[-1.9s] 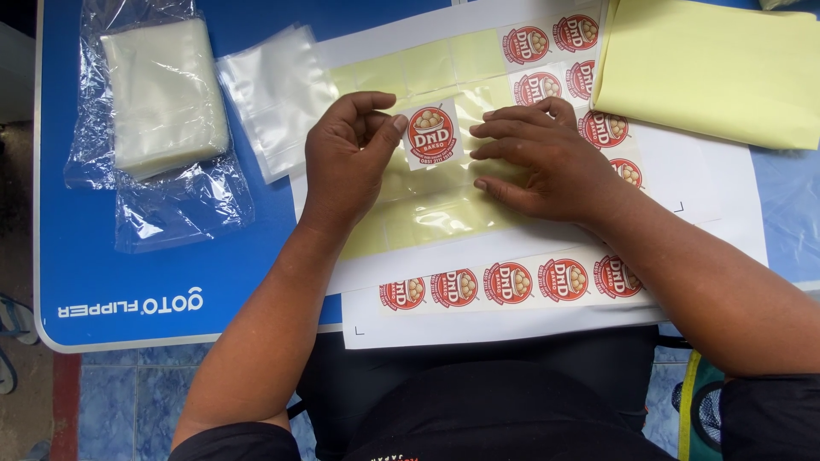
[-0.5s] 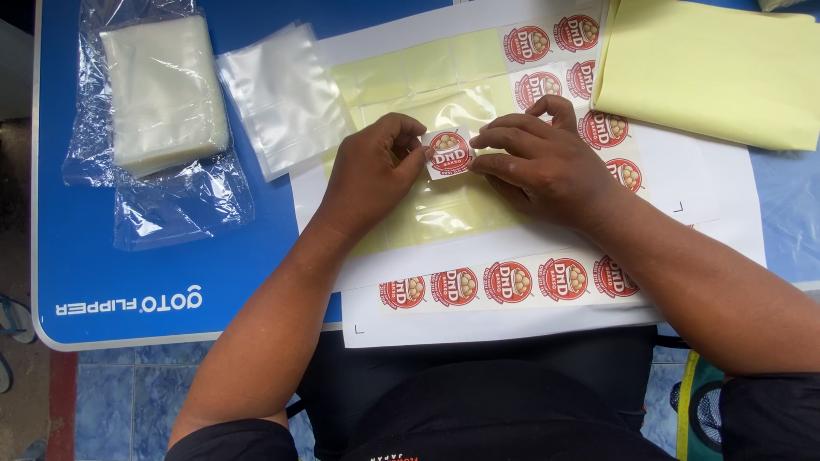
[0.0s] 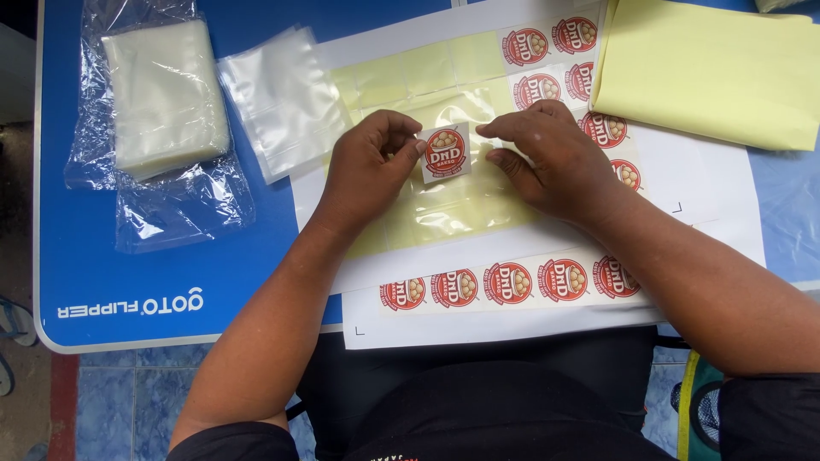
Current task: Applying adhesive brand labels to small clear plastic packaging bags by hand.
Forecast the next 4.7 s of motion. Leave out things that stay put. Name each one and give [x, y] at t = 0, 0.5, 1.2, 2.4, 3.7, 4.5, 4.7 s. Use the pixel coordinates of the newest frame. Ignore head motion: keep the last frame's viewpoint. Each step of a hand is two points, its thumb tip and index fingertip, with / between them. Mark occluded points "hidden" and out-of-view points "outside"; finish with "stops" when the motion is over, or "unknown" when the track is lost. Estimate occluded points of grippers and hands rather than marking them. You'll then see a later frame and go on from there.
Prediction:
red and white DnD label: [445, 152] [431, 133] [446, 151] [439, 147] [446, 157] [448, 175] [448, 177]
left hand: [420, 145]/[419, 132] [403, 126]/[401, 114] [418, 142]/[421, 127] [411, 139]/[411, 125] [419, 151]/[419, 136] [429, 170]/[422, 153] [430, 173]/[422, 155]
right hand: [493, 147]/[486, 133] [477, 183]/[471, 145] [478, 185]/[468, 142] [472, 178]/[484, 169] [473, 171]/[472, 177] [474, 187]/[469, 191] [474, 186]/[468, 193]

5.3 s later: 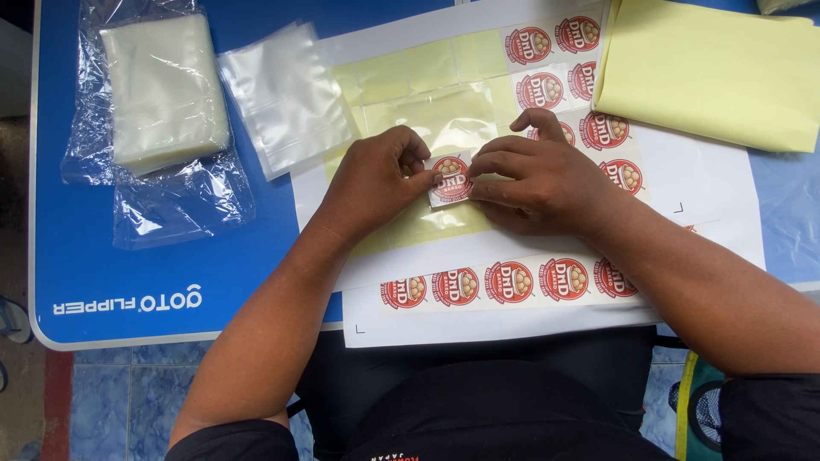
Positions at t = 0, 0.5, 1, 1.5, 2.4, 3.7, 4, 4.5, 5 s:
left hand: [431, 174]/[423, 157] [431, 169]/[424, 152] [426, 167]/[423, 153] [426, 171]/[422, 156] [434, 189]/[437, 159] [427, 190]/[423, 151] [429, 206]/[422, 150] [415, 157]/[406, 116] [386, 123]/[391, 96]
right hand: [475, 188]/[466, 194] [476, 185]/[469, 190] [479, 187]/[471, 190] [476, 195]/[470, 192] [473, 198]/[465, 152] [479, 220]/[453, 199] [480, 212]/[455, 197] [478, 208]/[465, 184] [480, 206]/[473, 127]

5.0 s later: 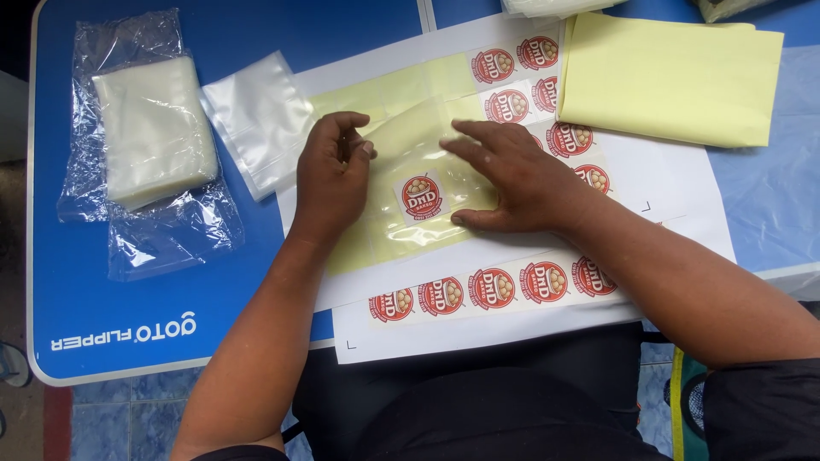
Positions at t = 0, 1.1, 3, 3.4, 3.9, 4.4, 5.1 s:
red and white DnD label: [420, 197] [468, 65] hidden hidden hidden hidden hidden
small clear plastic bag: [415, 179] [468, 57] hidden hidden hidden hidden hidden
folded yellow backing paper: [668, 79] [668, 79] [670, 86] [696, 149] [686, 200] [672, 243] [685, 204]
left hand: [362, 148]/[365, 122] [422, 210]/[404, 151] [422, 208]/[406, 149] [421, 207]/[404, 149] [421, 209]/[405, 149] [420, 209]/[405, 150] [401, 178]/[384, 136]
right hand: [457, 219]/[444, 146] [509, 91]/[506, 88] [555, 62]/[557, 44] [538, 126]/[599, 131] [578, 187]/[576, 159] [563, 190]/[608, 178] [454, 131]/[467, 120]

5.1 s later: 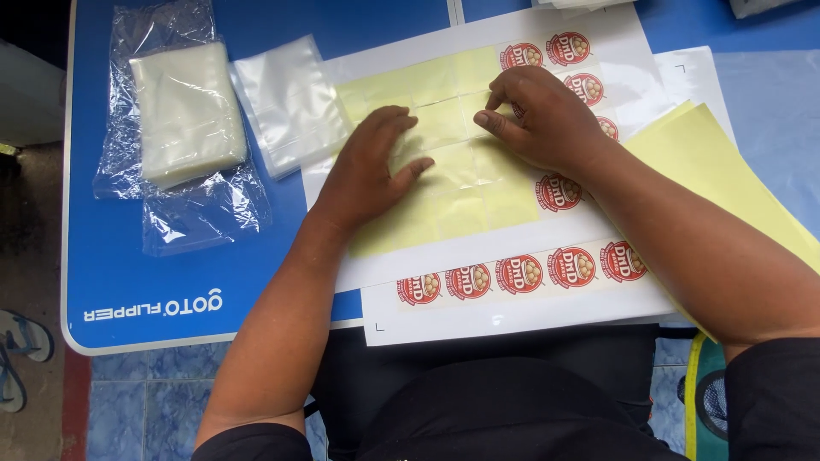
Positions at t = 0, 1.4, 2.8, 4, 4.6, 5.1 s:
small clear plastic bag: hidden [386, 94] [390, 88] [387, 90] [389, 97] [405, 83]
red and white DnD label: [520, 58] [520, 58] hidden [520, 58] [587, 46] [533, 23]
left hand: [428, 164]/[413, 121] [469, 195]/[448, 121] [468, 195]/[459, 135] [466, 196]/[459, 136] [430, 164]/[439, 118] [347, 114]/[292, 61]
right hand: [482, 118]/[495, 108] [499, 102]/[520, 42] [508, 89]/[510, 60] [520, 73]/[521, 65] [578, 24]/[573, 29] [580, 12]/[576, 18]

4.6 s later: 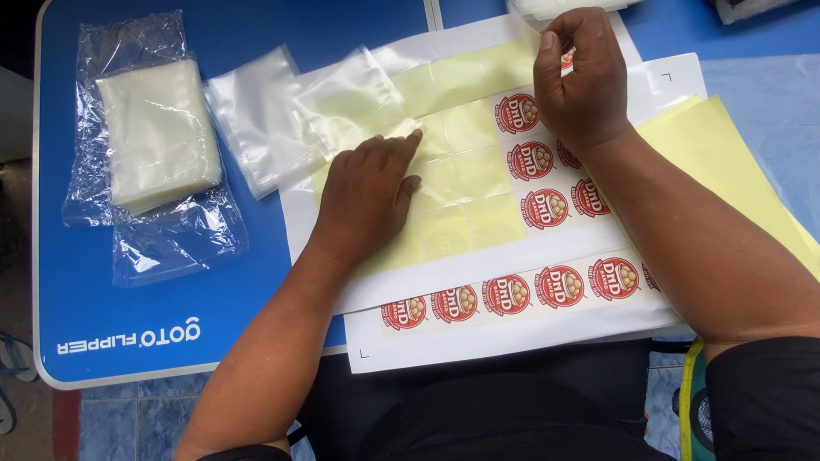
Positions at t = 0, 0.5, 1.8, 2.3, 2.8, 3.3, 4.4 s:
small clear plastic bag: [363, 115] [375, 105] [430, 148] [421, 154] [415, 153] [417, 150] [421, 149]
red and white DnD label: [564, 60] [508, 36] [473, 58] [416, 135] [381, 128] [401, 144] [403, 140]
left hand: [410, 180]/[417, 134] [318, 136]/[254, 85] [433, 216]/[416, 165] [386, 143]/[386, 144] [352, 130]/[354, 141] [375, 141]/[376, 151] [377, 142]/[379, 149]
right hand: [554, 36]/[550, 41] [556, 23]/[553, 29] [513, 68]/[516, 58] [456, 146]/[454, 140] [448, 163]/[449, 126] [449, 174]/[444, 126] [453, 167]/[443, 122]

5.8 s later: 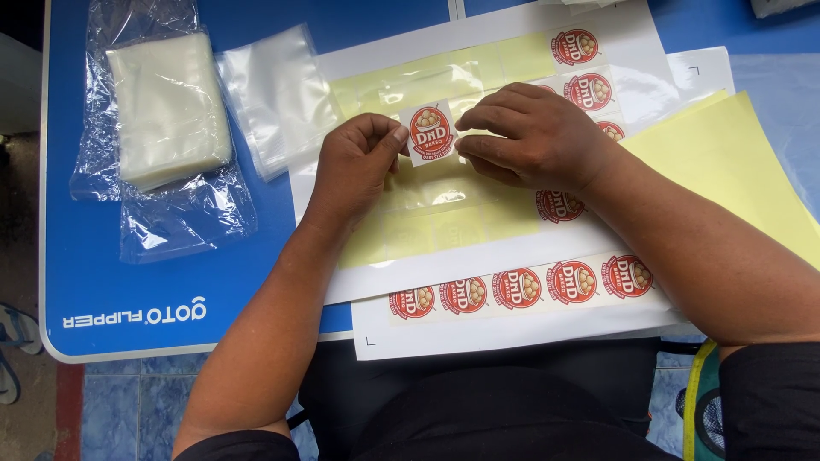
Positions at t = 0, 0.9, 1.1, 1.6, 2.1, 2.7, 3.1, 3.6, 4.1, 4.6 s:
red and white DnD label: [429, 133] [435, 132] [436, 135] [438, 142] stops
left hand: [404, 131]/[404, 140] [416, 141]/[398, 109] [415, 145]/[411, 143] [419, 154]/[420, 146] [419, 156]/[422, 148] [415, 153]/[424, 143] [416, 153]/[423, 144] [416, 154]/[421, 144] [419, 157]/[423, 147] [425, 166]/[427, 144]
right hand: [464, 147]/[463, 144] [464, 148]/[463, 145] [464, 152]/[465, 150] [466, 160]/[464, 154] [466, 161]/[466, 155] [466, 161]/[468, 160] [466, 160]/[468, 159] [469, 160]/[469, 159] [469, 160]/[469, 160] [460, 164]/[465, 159]

